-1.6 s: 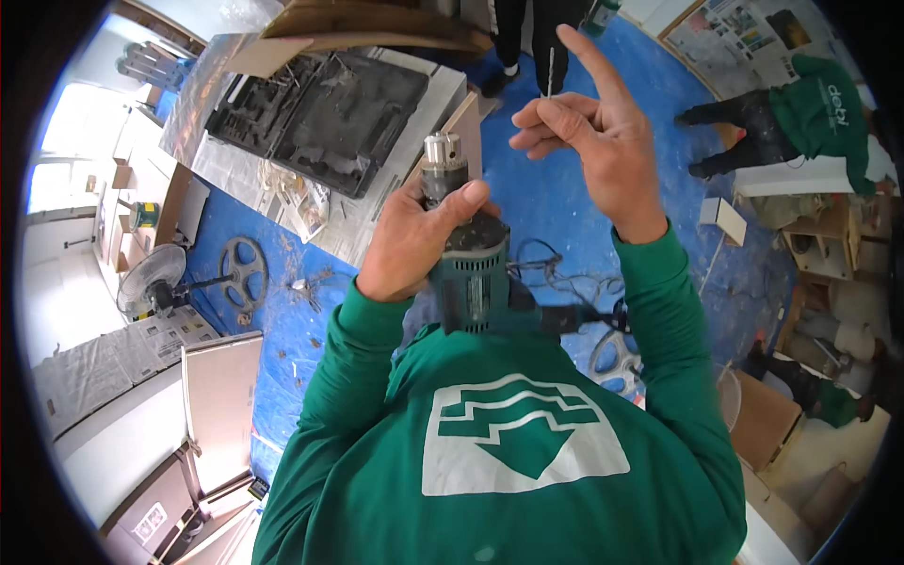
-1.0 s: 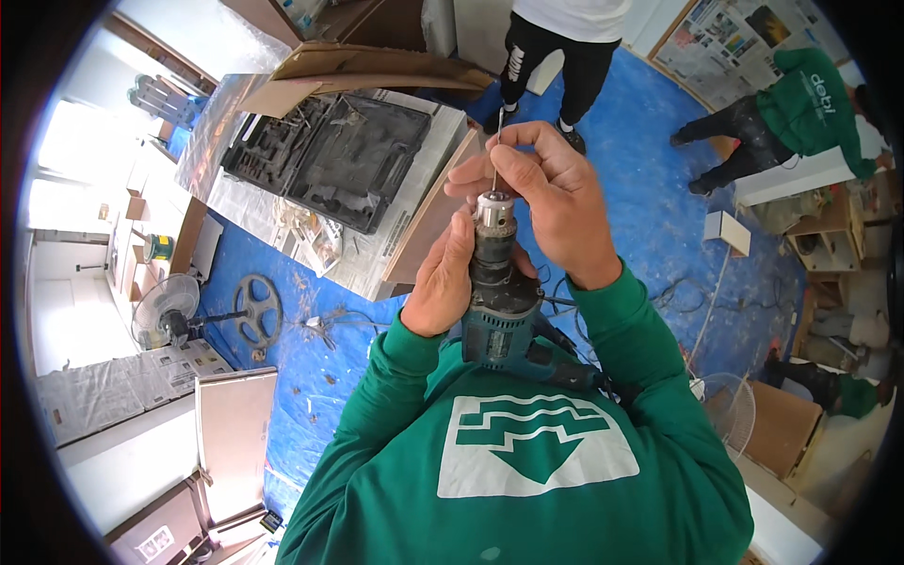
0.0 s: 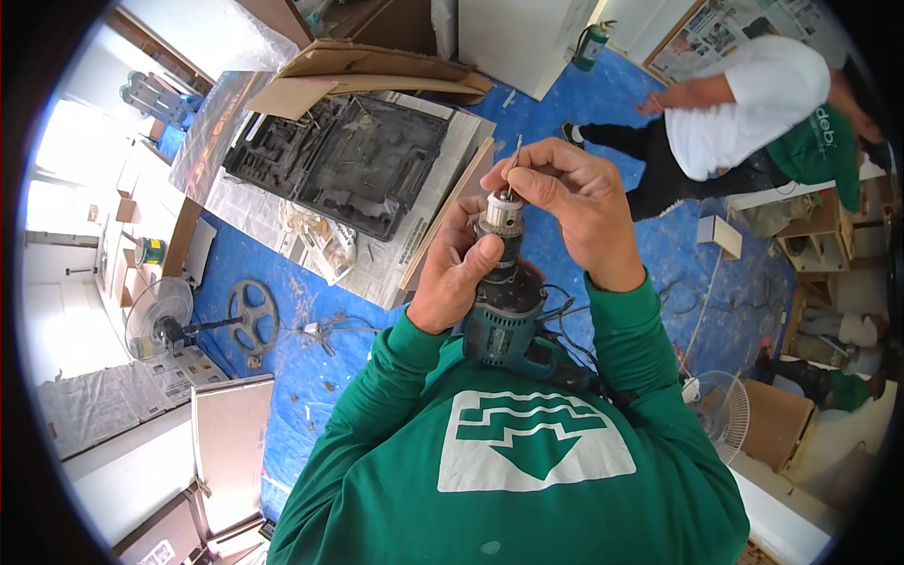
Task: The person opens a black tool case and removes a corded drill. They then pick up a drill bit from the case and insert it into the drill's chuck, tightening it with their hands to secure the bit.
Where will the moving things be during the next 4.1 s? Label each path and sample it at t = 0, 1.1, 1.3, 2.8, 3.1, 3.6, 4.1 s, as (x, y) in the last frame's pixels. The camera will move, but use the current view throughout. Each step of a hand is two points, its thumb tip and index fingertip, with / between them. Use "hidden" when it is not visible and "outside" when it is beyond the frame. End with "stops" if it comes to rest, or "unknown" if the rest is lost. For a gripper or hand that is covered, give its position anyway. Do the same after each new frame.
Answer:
teal corded drill: (504, 304) (517, 306) (516, 304) (517, 301) stops
thin metal drill bit: (514, 164) (535, 164) (535, 162) (534, 158) stops
left hand: (468, 216)/(506, 205) (473, 217)/(528, 217) (485, 217)/(526, 216) (478, 208)/(529, 208) (488, 214)/(535, 209) (491, 218)/(535, 213) (490, 225)/(531, 208)
right hand: (520, 173)/(508, 171) (537, 169)/(529, 177) (538, 169)/(528, 176) (537, 164)/(526, 171) stops

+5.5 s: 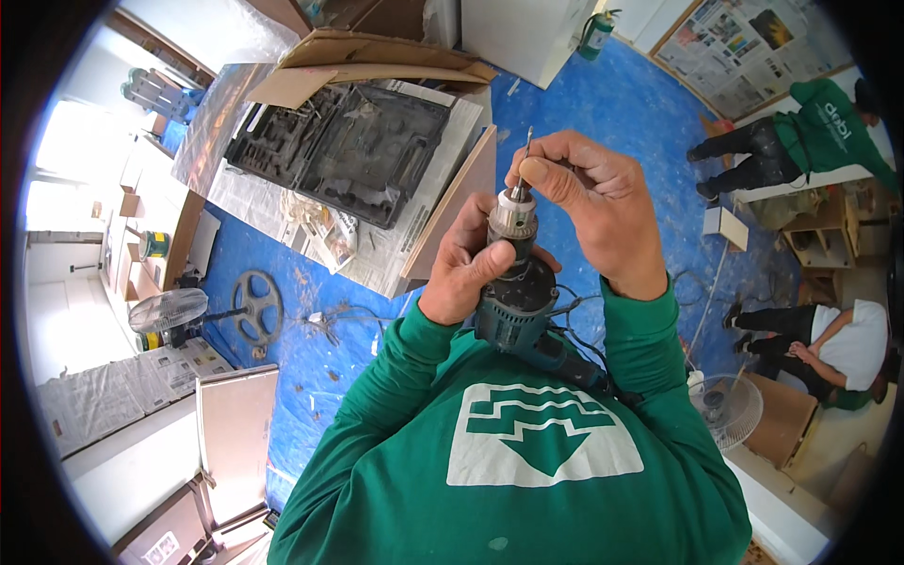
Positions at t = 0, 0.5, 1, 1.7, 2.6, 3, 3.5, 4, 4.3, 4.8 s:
teal corded drill: (517, 307) (510, 306) (509, 303) (509, 303) (502, 326) (517, 319) (516, 305) (504, 285) (520, 294) (539, 361)
thin metal drill bit: (525, 157) (519, 160) (512, 157) (511, 155) (489, 168) (479, 175) (484, 166) (517, 155) (587, 168) (652, 252)
left hand: (478, 222)/(532, 209) (481, 228)/(524, 216) (464, 216)/(525, 219) (485, 222)/(515, 211) (439, 232)/(500, 231) (504, 272)/(501, 236) (470, 222)/(506, 224) (504, 203)/(515, 209) (539, 198)/(566, 233) (599, 272)/(618, 301)
right hand: (527, 168)/(519, 167) (524, 166)/(514, 167) (514, 168)/(507, 173) (515, 162)/(507, 169) (493, 194)/(472, 174) (530, 233)/(526, 235) (549, 338)/(546, 331) (638, 371)/(636, 374) (627, 315)/(634, 303) (635, 322)/(648, 294)

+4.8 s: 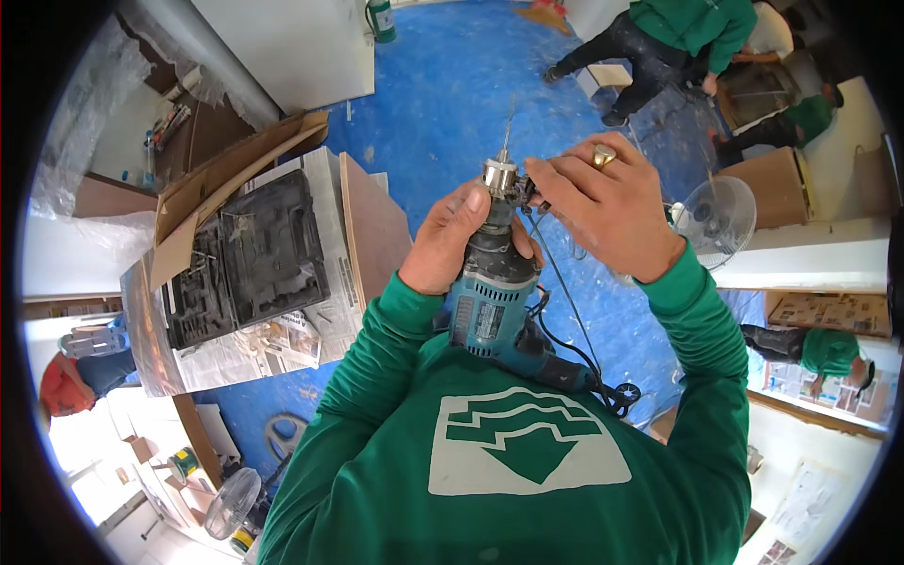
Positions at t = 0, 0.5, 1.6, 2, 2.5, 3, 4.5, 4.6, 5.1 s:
teal corded drill: (494, 297) (523, 307) (483, 328) (499, 327) (532, 343) (566, 408) (488, 316) (496, 315) (500, 326)
thin metal drill bit: (507, 131) (528, 149) (425, 157) (435, 159) (468, 233) hidden (456, 173) (468, 168) (484, 174)
black chuck key on a string: (533, 192) (557, 194) (519, 251) (506, 237) (566, 343) (620, 454) (552, 207) (537, 211) (521, 236)
left hand: (474, 184)/(520, 194) (487, 186)/(539, 210) (433, 209)/(447, 198) (440, 214)/(454, 211) (485, 277)/(509, 257) (598, 447)/(637, 387) (476, 229)/(480, 221) (470, 227)/(485, 215) (457, 222)/(499, 222)
right hand: (547, 198)/(533, 166) (583, 210)/(570, 184) (534, 293)/(546, 265) (506, 284)/(526, 253) (535, 337)/(545, 226) (576, 455)/(565, 361) (560, 212)/(561, 201) (548, 222)/(548, 208) (527, 247)/(525, 231)

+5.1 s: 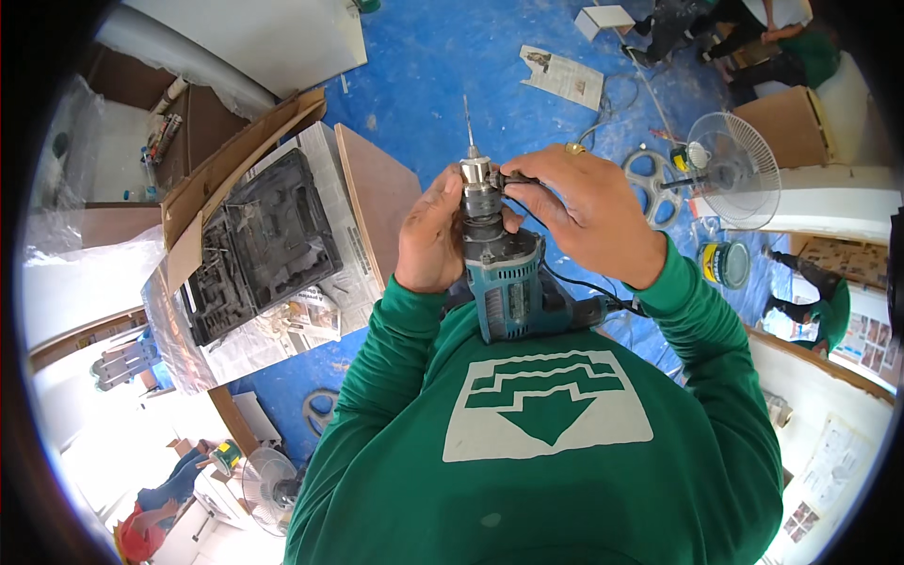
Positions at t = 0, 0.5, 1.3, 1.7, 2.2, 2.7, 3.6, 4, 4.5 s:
teal corded drill: (506, 278) (497, 287) (604, 389) (556, 383) (532, 359) (456, 290) (473, 275) (502, 282) (539, 301)
thin metal drill bit: (469, 121) (472, 126) (685, 380) (642, 374) (611, 324) (494, 218) (402, 145) (455, 139) (453, 141)
black chuck key on a string: (513, 181) (505, 198) (590, 437) (546, 433) hidden hidden (472, 182) (493, 190) (514, 250)
left hand: (447, 175)/(492, 170) (482, 185)/(498, 182) (603, 425)/(601, 354) (580, 413)/(579, 358) (568, 395)/(566, 341) (463, 265)/(470, 238) (405, 191)/(439, 171) (433, 196)/(474, 180) (480, 223)/(495, 183)
right hand: (521, 192)/(517, 176) (526, 211)/(503, 186) (598, 426)/(544, 324) (553, 441)/(488, 319) (549, 456)/(472, 329) (435, 302)/(412, 230) (483, 192)/(481, 173) (506, 216)/(497, 198) (513, 278)/(518, 151)

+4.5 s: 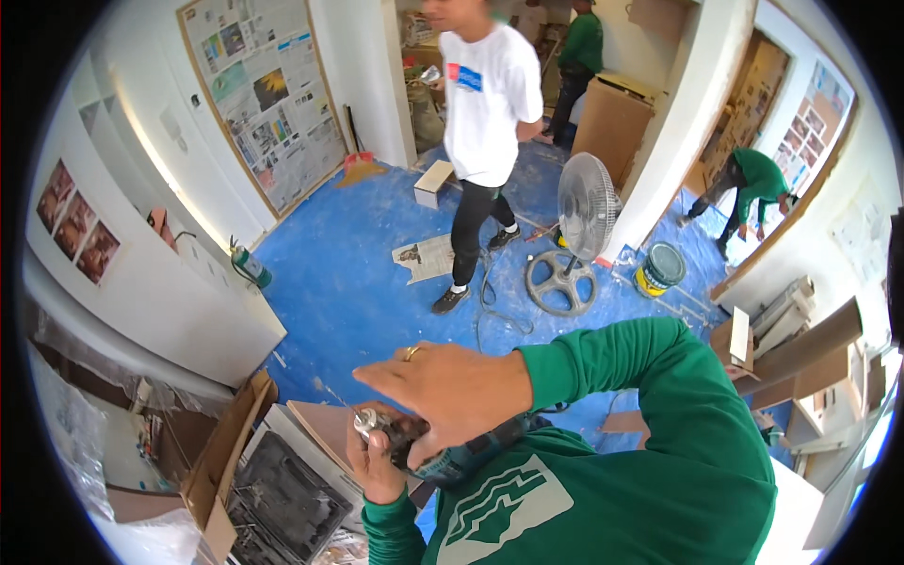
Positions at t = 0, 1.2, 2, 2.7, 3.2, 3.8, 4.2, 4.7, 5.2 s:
teal corded drill: (452, 455) (449, 516) (426, 452) (430, 454) (436, 455) (431, 454) (447, 446) (495, 472) (474, 474)
thin metal drill bit: (336, 397) hidden (346, 380) (344, 385) (353, 378) (353, 376) (392, 400) (493, 449) (456, 445)
black chuck key on a string: (403, 438) (470, 514) (388, 399) (389, 396) (388, 396) (391, 396) (422, 438) (487, 512) (483, 504)
left hand: (374, 434)/(381, 404) (463, 502)/(435, 446) (365, 400)/(387, 395) (354, 422)/(373, 393) (363, 414)/(380, 391) (370, 407)/(387, 391) (463, 462)/(444, 419) (509, 490)/(486, 461) (488, 489)/(470, 464)
right hand: (415, 453)/(367, 384) (449, 532)/(383, 505) (393, 416)/(383, 389) (397, 399)/(391, 390) (399, 399)/(390, 392) (406, 402)/(394, 388) (478, 465)/(370, 421) (493, 481)/(419, 467) (477, 475)/(419, 461)

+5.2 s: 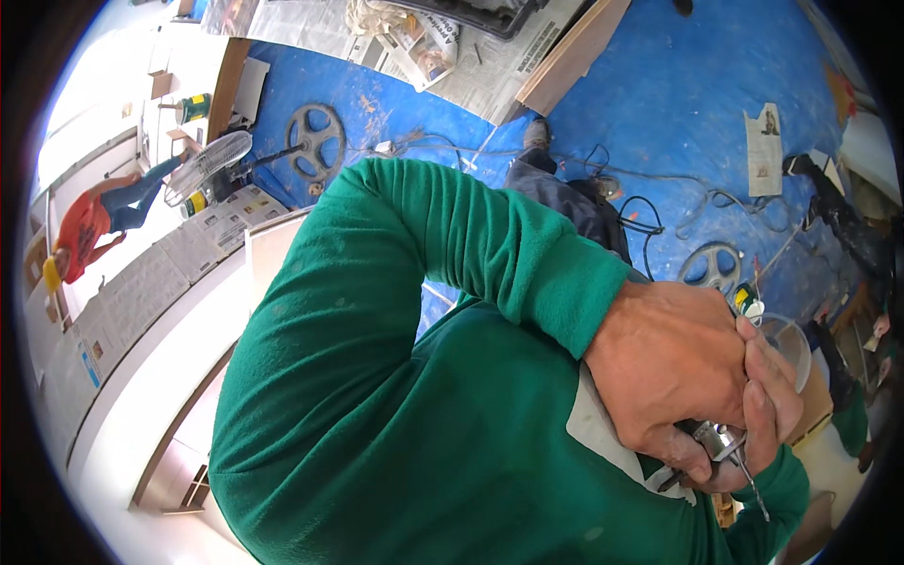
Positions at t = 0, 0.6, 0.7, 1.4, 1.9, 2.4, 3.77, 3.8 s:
teal corded drill: (701, 438) (675, 247) (669, 240) (533, 215) (447, 93) (490, 56) (481, 41) (476, 39)
thin metal drill bit: (756, 493) (764, 127) hidden hidden hidden hidden hidden hidden
black chuck key on a string: (670, 479) (747, 185) hidden hidden hidden hidden hidden hidden
left hand: (681, 473)/(711, 427) (751, 161)/(739, 184) (746, 164)/(731, 183) (454, 122)/(485, 139) (394, 42)/(405, 50) (427, 16)/(426, 18) (499, 297)/(502, 296) (482, 298)/(485, 298)
right hand: (704, 465)/(751, 379) (739, 199)/(752, 191) (741, 199)/(749, 193) (588, 241)/(585, 202) (506, 111)/(478, 82) (538, 78)/(514, 46) (533, 66)/(510, 31) (531, 67)/(509, 30)

